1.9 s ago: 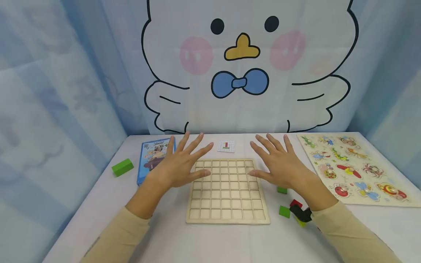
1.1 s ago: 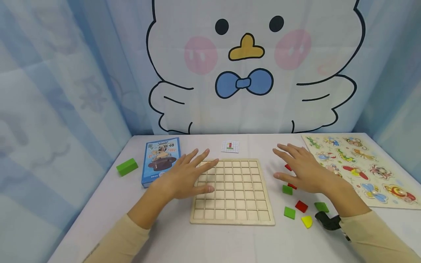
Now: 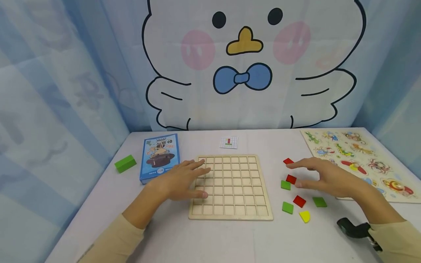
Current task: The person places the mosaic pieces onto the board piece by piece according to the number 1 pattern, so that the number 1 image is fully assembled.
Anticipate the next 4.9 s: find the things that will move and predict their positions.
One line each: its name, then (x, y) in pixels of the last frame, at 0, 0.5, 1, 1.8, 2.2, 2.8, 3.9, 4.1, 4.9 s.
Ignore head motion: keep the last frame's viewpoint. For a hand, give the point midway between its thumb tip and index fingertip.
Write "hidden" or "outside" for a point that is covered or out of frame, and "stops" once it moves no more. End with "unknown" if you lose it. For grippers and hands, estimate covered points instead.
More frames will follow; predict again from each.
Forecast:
wooden grid board: (230, 186) (230, 186) (229, 186) (237, 184) stops
yellow mosaic piece: (305, 216) (305, 216) (305, 216) (305, 216) (305, 216) (303, 219) (296, 212) (295, 211) (285, 183)
left hand: (210, 181) (207, 189) (203, 192) (211, 191) (211, 190) (205, 192) stops
right hand: (292, 176) (299, 192) (303, 200) (307, 206) (304, 211) (296, 217) (294, 213) (294, 211) (284, 185)

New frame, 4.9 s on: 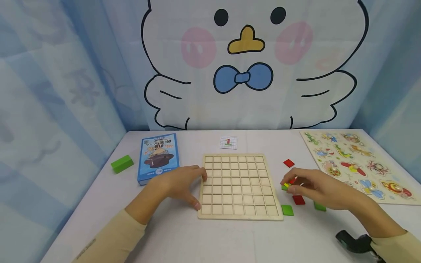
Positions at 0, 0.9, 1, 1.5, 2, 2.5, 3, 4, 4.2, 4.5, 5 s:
yellow mosaic piece: (287, 186) (275, 169) (272, 168) (259, 163) (246, 156) (233, 156) (230, 156) (225, 166) stops
right hand: (285, 187) (272, 171) (270, 170) (258, 165) (245, 159) (232, 158) (229, 159) (226, 163) stops

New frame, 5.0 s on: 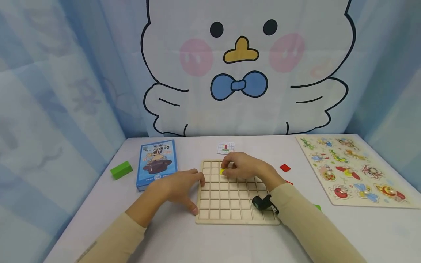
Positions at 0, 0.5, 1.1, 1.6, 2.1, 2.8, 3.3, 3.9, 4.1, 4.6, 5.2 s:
red square mosaic piece: (285, 168) (285, 168) (285, 168) (285, 168) (285, 168) (285, 168) (286, 170) (286, 170) (283, 165) (272, 163) (257, 156)
right hand: (225, 170) (234, 165) (250, 168) (266, 165) (275, 163) (281, 168) (284, 171) (285, 169) (282, 166) (272, 164) (257, 158)

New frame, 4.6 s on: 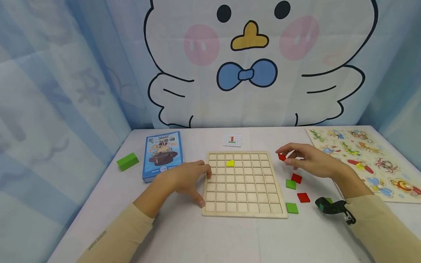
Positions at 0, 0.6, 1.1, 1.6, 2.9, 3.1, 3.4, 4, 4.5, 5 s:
red square mosaic piece: (282, 157) (266, 150) (256, 146) (247, 149) (237, 163) stops
right hand: (281, 158) (265, 152) (256, 147) (247, 149) (237, 161) (237, 161) (243, 156) (264, 158) (274, 162) (287, 166)

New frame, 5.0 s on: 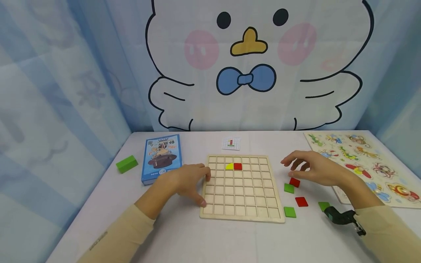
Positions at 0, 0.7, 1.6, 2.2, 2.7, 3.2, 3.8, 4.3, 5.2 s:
red square mosaic piece: (295, 183) (295, 183) (296, 184) (298, 188) (297, 185) (295, 173) (289, 160) (276, 158) (256, 158)
right hand: (285, 169) (294, 174) (296, 181) (295, 185) (295, 183) (294, 173) (289, 162) (277, 159) (257, 160)

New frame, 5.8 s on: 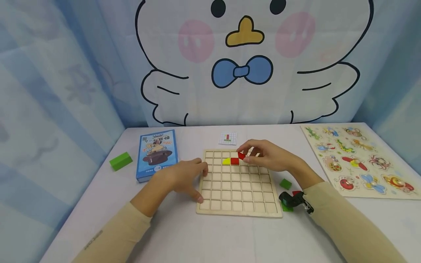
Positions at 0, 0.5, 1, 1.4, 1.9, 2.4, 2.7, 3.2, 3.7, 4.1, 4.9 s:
red square mosaic piece: (241, 156) (237, 160) (235, 167) stops
right hand: (242, 158) (237, 161) (235, 167) (236, 167) (237, 166) (239, 166) (245, 168) (253, 169) (268, 175) (277, 181) (289, 188)

